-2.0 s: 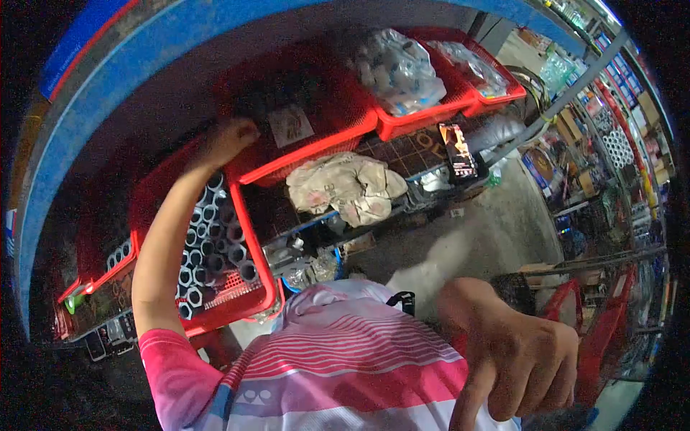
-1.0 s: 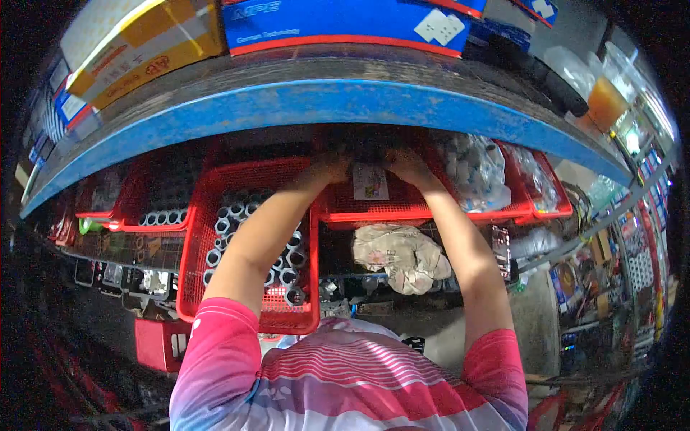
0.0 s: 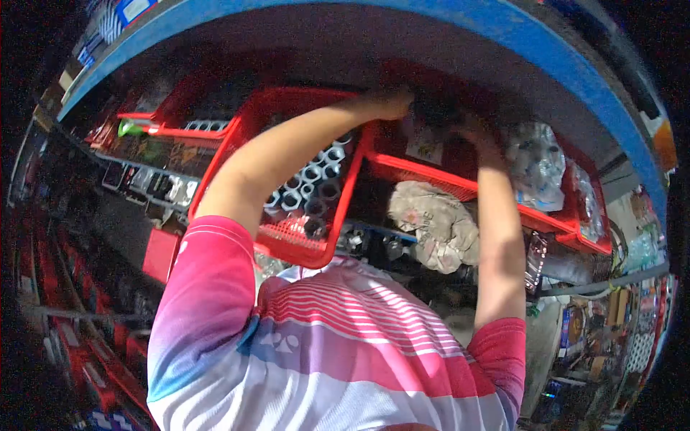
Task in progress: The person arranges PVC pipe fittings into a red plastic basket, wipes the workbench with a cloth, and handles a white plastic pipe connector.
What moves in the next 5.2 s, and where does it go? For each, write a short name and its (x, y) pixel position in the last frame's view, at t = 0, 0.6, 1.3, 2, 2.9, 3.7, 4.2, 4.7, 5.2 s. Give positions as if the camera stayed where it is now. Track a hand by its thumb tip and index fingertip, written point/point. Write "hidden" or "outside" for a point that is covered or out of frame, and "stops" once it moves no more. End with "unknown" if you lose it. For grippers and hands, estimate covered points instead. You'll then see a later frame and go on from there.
gray PVC hex fitting: hidden (265, 206) (297, 219) hidden hidden (298, 216) stops
gray PVC hex fitting: hidden hidden (476, 228) (272, 206) (265, 221) (277, 217) stops
left hand: (410, 110)/(409, 105) (262, 219)/(273, 188) (288, 227)/(306, 209) (230, 246)/(222, 220) (238, 245)/(231, 227) (235, 245)/(229, 223) (281, 208)/(288, 186) (407, 140)/(405, 135) (447, 95)/(455, 92)
right hand: (451, 129)/(456, 109) (472, 111)/(478, 91) (483, 243)/(505, 225) (283, 217)/(264, 183) (270, 226)/(258, 216) (294, 184)/(285, 158) (448, 208)/(462, 189) (507, 242)/(520, 245) (503, 186)/(508, 183)

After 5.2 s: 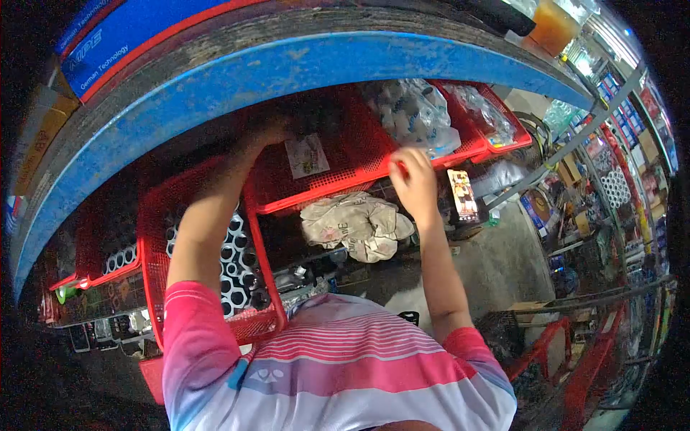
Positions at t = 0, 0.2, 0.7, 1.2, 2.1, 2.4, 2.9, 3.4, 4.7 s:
gray PVC hex fitting: hidden hidden hidden (280, 132) (195, 309) (202, 325) (208, 321) (213, 318) (213, 318)
gray PVC hex fitting: hidden hidden hidden hidden (410, 230) (428, 305) (272, 316) (265, 311) (252, 304)
left hand: (300, 107)/(307, 99) (292, 116)/(290, 102) (280, 108)/(276, 95) (275, 127)/(279, 122) (192, 324)/(191, 310) (203, 339)/(210, 328) (205, 335)/(217, 331) (196, 383)/(192, 369) (179, 341)/(181, 333)
right hand: (392, 164)/(396, 158) (334, 138)/(334, 126) (324, 123)/(320, 112) (324, 122)/(319, 111) (405, 251)/(417, 233) (418, 322)/(430, 310) (246, 348)/(233, 327) (238, 333)/(221, 333) (431, 184)/(446, 176)

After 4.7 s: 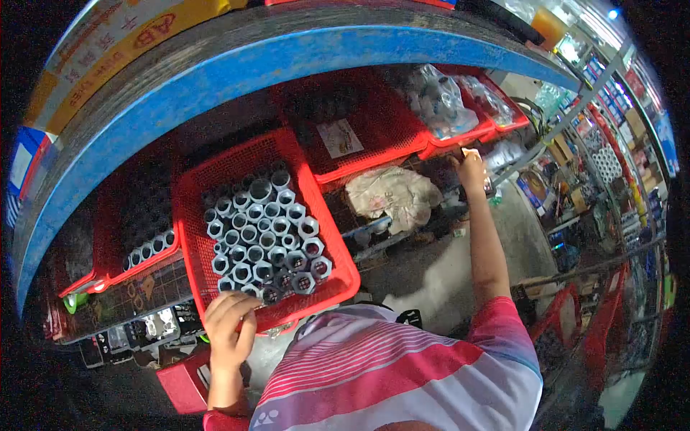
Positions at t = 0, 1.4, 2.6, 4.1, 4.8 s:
gray PVC hex fitting: hidden hidden (301, 201) (277, 297) (280, 299)
gray PVC hex fitting: hidden hidden (333, 170) (313, 286) (319, 282)
left hand: (252, 314)/(256, 303) (318, 111)/(316, 101) (315, 198)/(296, 163) (288, 310)/(290, 288) (282, 311)/(284, 287)
right hand: (452, 158)/(464, 152) (341, 110)/(336, 100) (328, 180)/(336, 147) (334, 292)/(319, 288) (338, 285)/(320, 275)

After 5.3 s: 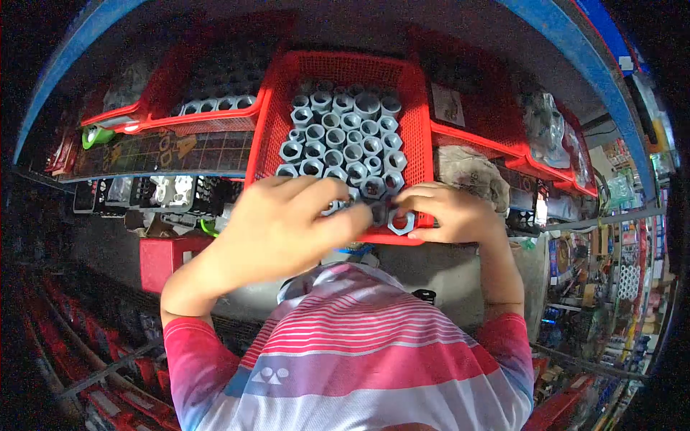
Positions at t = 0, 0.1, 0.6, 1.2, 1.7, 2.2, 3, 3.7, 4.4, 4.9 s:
red plastic basket of gray fittings: (341, 142) (341, 142) (341, 142) (341, 142) (347, 148) (344, 139) (349, 110) (347, 93) stops
beige cloth rag: (472, 175) (472, 175) (472, 175) (472, 175) (472, 175) (472, 175) (472, 175) (472, 175) (460, 208) (461, 207)
gray PVC hex fitting: (401, 220) (401, 221) (390, 148) stops
left hand: (335, 232)/(359, 214) (326, 256)/(351, 236) (312, 336)/(343, 337) (312, 283)/(321, 256) (304, 237)/(313, 215) (307, 234)/(310, 219) (309, 197)/(306, 175) (333, 176)/(320, 148) (327, 175)/(323, 145) (339, 171)/(324, 141)
right hand: (413, 237)/(405, 214) (414, 235)/(403, 213) (422, 242)/(417, 219) (405, 257)/(402, 235) (351, 250)/(366, 250) (356, 252)/(370, 254) (393, 239)/(410, 214) (382, 189)/(416, 156) (479, 228)/(495, 218) (528, 201)/(533, 203)

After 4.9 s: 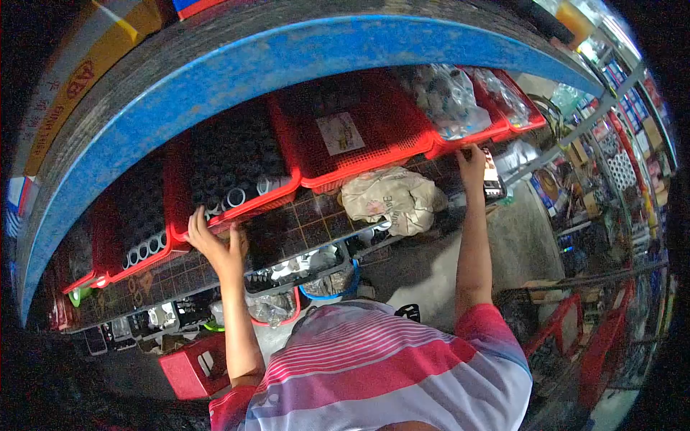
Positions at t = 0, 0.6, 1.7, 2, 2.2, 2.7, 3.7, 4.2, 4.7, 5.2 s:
beige cloth rag: (394, 198) (364, 205) (371, 200) (307, 219) (284, 235) (282, 227) (271, 233) (310, 227) (231, 267) (201, 274)
left hand: (234, 225)/(205, 207) (360, 229)/(357, 196) (362, 220)/(353, 193) (286, 247)/(273, 223) (266, 260)/(250, 238) (258, 256)/(241, 235) (246, 263)/(229, 244) (294, 255)/(279, 230) (212, 301)/(195, 286) (198, 309)/(185, 301)
right hand: (455, 151)/(462, 149) (355, 222)/(354, 194) (380, 219)/(385, 187) (304, 242)/(307, 205) (286, 254)/(282, 220) (273, 250)/(272, 218) (261, 257)/(258, 225) (318, 250)/(314, 224) (248, 295)/(236, 285) (307, 303)/(304, 293)

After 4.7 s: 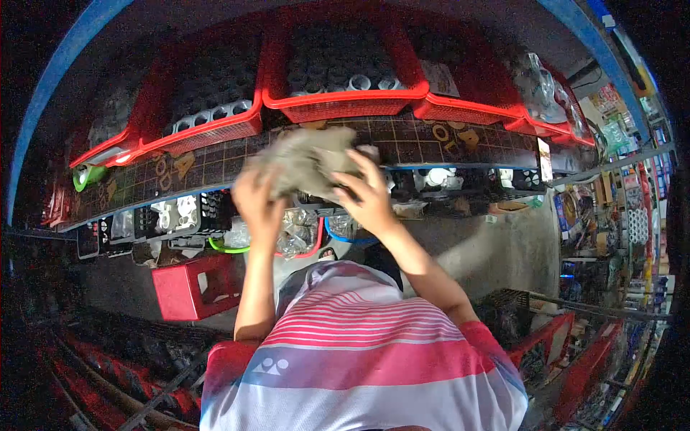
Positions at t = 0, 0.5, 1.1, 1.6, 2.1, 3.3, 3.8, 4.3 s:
beige cloth rag: (306, 164) (264, 164) stops
dark plastic crate of white fittings: (356, 187) (356, 186) (360, 189) (355, 198) (354, 196) (366, 197) stops
white plastic pipe connector: hidden hidden hidden hidden (369, 210) (481, 158) (471, 134) (467, 134)
white plastic pipe connector: hidden hidden hidden hidden hidden (344, 201) (382, 202) (459, 143)
left hand: (283, 192)/(275, 166) (260, 198)/(249, 184) (339, 211)/(335, 201) (342, 233)/(338, 226) (343, 221)/(340, 208) (345, 215)/(340, 212) (387, 212)/(381, 207) (452, 160)/(447, 152)
right hand: (338, 191)/(334, 174) (377, 222)/(375, 212) (385, 207)/(388, 197) (389, 231)/(391, 221) (367, 221)/(371, 209) (477, 175)/(489, 173) (470, 148)/(478, 134) (484, 142)/(483, 125)

